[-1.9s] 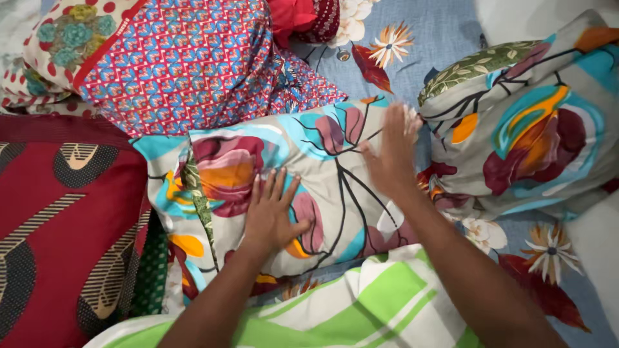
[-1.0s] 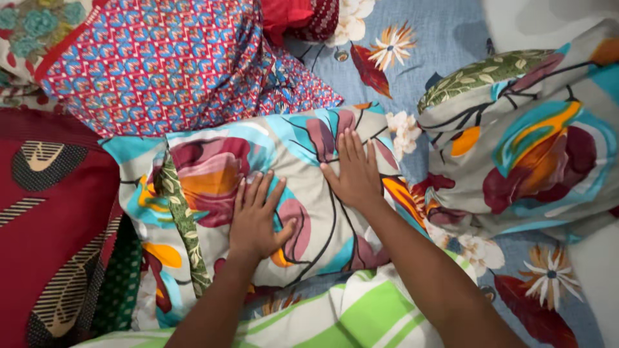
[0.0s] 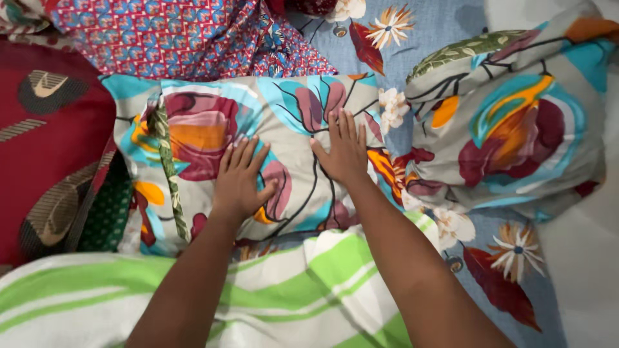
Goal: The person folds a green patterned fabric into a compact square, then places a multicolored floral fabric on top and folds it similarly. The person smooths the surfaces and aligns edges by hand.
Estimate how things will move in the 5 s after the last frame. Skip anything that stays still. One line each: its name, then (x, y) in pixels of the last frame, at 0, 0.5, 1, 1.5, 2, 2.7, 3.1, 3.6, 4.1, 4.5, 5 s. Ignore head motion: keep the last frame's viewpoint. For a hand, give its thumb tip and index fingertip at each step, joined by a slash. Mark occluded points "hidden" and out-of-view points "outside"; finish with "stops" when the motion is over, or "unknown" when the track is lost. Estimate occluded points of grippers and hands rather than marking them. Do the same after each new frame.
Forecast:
left hand: (275, 182)/(265, 144) (249, 210)/(247, 179) (173, 172)/(157, 164) (199, 195)/(172, 177) (198, 163)/(169, 138) (205, 173)/(197, 150) (187, 173)/(183, 150) (191, 151)/(168, 133) (179, 148)/(163, 134) (151, 122)/(137, 118) (173, 141)/(144, 128)
right hand: (312, 143)/(333, 113) (309, 174)/(332, 137) (295, 184)/(300, 167) (257, 215)/(269, 169) (256, 202)/(269, 174) (243, 193)/(251, 152) (285, 165)/(315, 124) (274, 167)/(292, 129) (209, 153)/(221, 116) (196, 94)/(221, 46) (186, 150)/(194, 111)

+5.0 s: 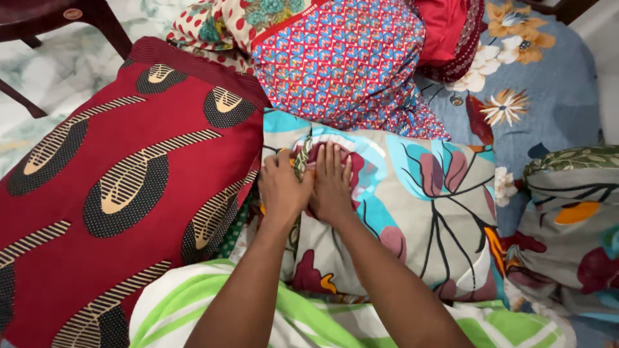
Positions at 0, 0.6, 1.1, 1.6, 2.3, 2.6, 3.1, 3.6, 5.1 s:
grey floral pillow: (379, 213) (375, 213) (380, 223) (381, 222) (377, 217) (391, 216) (422, 235) (391, 242) (405, 243)
left hand: (308, 170)/(289, 152) (324, 188)/(326, 179) (305, 163)/(302, 155) (302, 176)/(264, 158) (306, 185)/(297, 161) (313, 183)/(301, 154) (267, 208)/(275, 183) (300, 197)/(269, 181) (366, 234)/(364, 199)
right hand: (306, 178)/(325, 147) (304, 222)/(311, 183) (289, 252)/(291, 239) (313, 253)/(327, 221) (415, 173)/(425, 142) (419, 179)/(433, 155) (487, 289)/(518, 264) (442, 232)/(470, 209) (407, 228)/(429, 202)

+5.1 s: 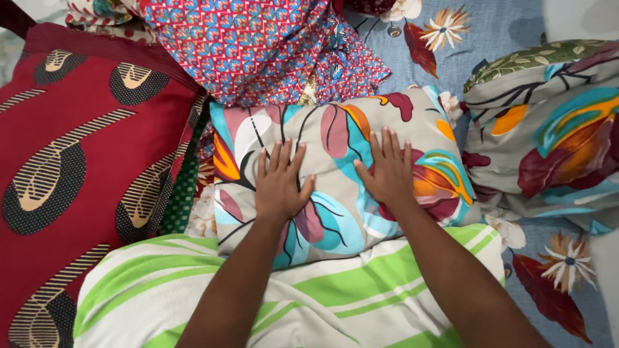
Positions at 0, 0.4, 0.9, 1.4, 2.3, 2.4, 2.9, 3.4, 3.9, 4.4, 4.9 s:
left hand: (313, 176)/(302, 143) (312, 176)/(302, 143) (310, 176)/(299, 143) (311, 176)/(301, 142) (310, 174)/(300, 142) (309, 174)/(301, 141) (311, 174)/(303, 141) (313, 176)/(304, 142) (312, 175)/(303, 141) (294, 153)/(283, 133) (239, 146)/(231, 132)
right hand: (356, 163)/(374, 131) (356, 163)/(372, 131) (354, 161)/(372, 129) (324, 172)/(346, 138) (401, 138)/(426, 105) (451, 115)/(492, 85) (419, 151)/(440, 126) (331, 144)/(351, 112) (323, 161)/(342, 128) (314, 165)/(339, 133) (293, 177)/(323, 135)

